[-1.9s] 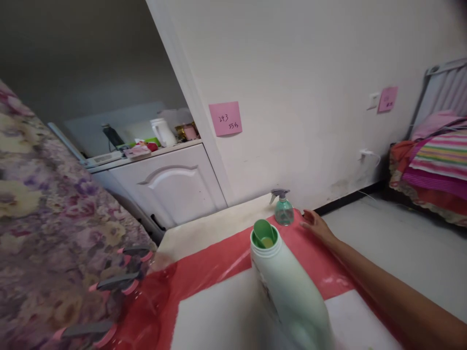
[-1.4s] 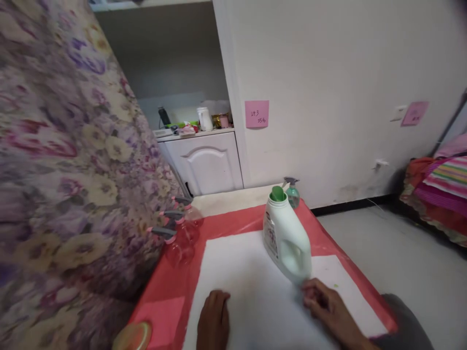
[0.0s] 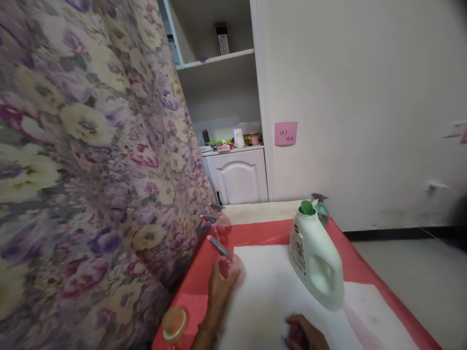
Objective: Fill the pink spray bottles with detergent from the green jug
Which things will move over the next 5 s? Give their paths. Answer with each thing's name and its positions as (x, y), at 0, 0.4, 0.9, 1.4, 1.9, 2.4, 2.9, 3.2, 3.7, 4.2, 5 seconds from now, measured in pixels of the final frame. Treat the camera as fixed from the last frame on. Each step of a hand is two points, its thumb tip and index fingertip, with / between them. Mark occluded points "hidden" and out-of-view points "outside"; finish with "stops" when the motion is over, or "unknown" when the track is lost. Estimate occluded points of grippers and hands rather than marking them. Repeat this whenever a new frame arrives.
pink spray bottle body: (231, 271) (288, 326) (293, 334) (289, 330) (287, 325) (289, 329) (289, 329) (288, 328) (286, 342) outside (283, 342)
grey and pink spray head with tube: (220, 249) (283, 291) (286, 293) (282, 293) (284, 292) (286, 293) (285, 291) (282, 290) (271, 292) (273, 306) (263, 302)
left hand: (231, 262)/(220, 254) (302, 347)/(286, 297) (291, 310)/(291, 293) (294, 307)/(289, 294) (294, 309)/(287, 295) (283, 309)/(281, 297) (287, 312)/(282, 296) (290, 308)/(283, 292) (279, 306)/(276, 294) (285, 323)/(279, 308) (277, 316)/(273, 306)

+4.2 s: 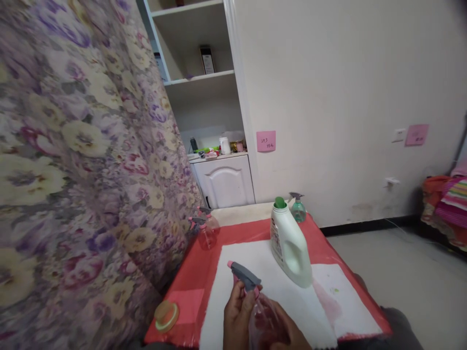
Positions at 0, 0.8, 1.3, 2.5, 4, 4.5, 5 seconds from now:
pink spray bottle body: (265, 324) (262, 321) (263, 321) (263, 325) hidden (249, 268) hidden
grey and pink spray head with tube: (244, 276) (239, 277) (242, 277) (237, 278) (222, 264) (224, 267) (222, 263)
left hand: (253, 288)/(253, 283) (249, 287)/(249, 283) (255, 287)/(253, 283) (251, 285)/(250, 283) (215, 271)/(221, 266) (212, 276)/(219, 264) (224, 276)/(228, 266)

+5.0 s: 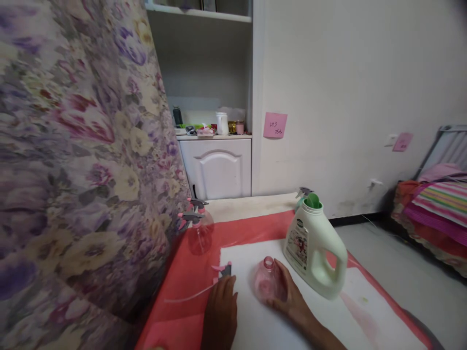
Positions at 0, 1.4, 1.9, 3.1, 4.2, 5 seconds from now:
green detergent jug: (314, 248) (314, 248) (312, 243) (352, 277) (346, 268) (344, 263)
left hand: (232, 293)/(236, 278) (269, 285)/(256, 254) (268, 283)/(263, 258) (263, 286)/(263, 259) stops

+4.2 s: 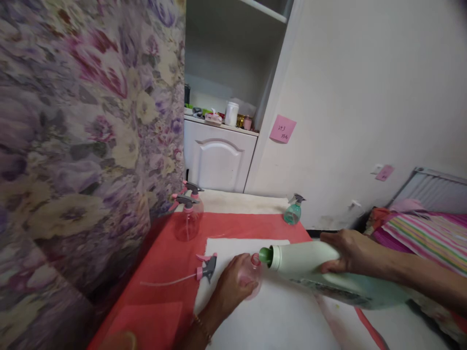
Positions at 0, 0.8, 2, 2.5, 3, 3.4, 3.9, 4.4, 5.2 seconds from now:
green detergent jug: (336, 272) (335, 267) (333, 263) (334, 263) (333, 261) stops

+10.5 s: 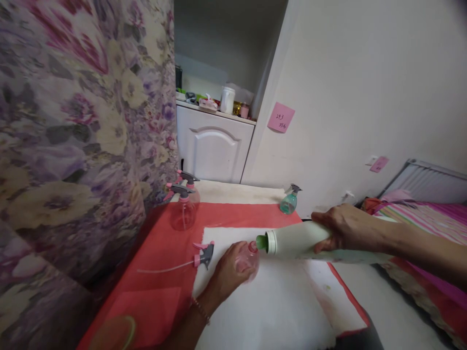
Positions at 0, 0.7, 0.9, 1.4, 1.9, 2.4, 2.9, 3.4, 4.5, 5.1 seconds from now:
green detergent jug: (325, 243) (324, 243) (324, 243) (324, 242) (324, 242) (325, 254) (312, 241) (287, 229) stops
pink spray bottle body: (247, 262) (247, 262) (247, 262) (247, 263) (246, 262) (247, 262) (247, 262) (245, 261) (245, 265) (261, 276)
grey and pink spray head with tube: (205, 255) (205, 255) (205, 255) (205, 255) (205, 255) (205, 255) (205, 255) (205, 255) (204, 255) (212, 241)
left hand: (249, 268)/(250, 244) (249, 268)/(250, 244) (248, 268)/(250, 245) (249, 267)/(250, 244) (248, 268)/(250, 244) (249, 266)/(249, 243) (248, 261)/(244, 242) (244, 274)/(241, 244) (197, 264)/(204, 262) (207, 252)/(212, 244)
right hand: (313, 249)/(323, 233) (314, 250)/(322, 232) (314, 250)/(323, 233) (313, 250)/(322, 233) (313, 249)/(322, 233) (315, 254)/(324, 243) (322, 233)/(328, 240) (296, 233)/(299, 236) (244, 289)/(252, 246) (259, 300)/(264, 258)

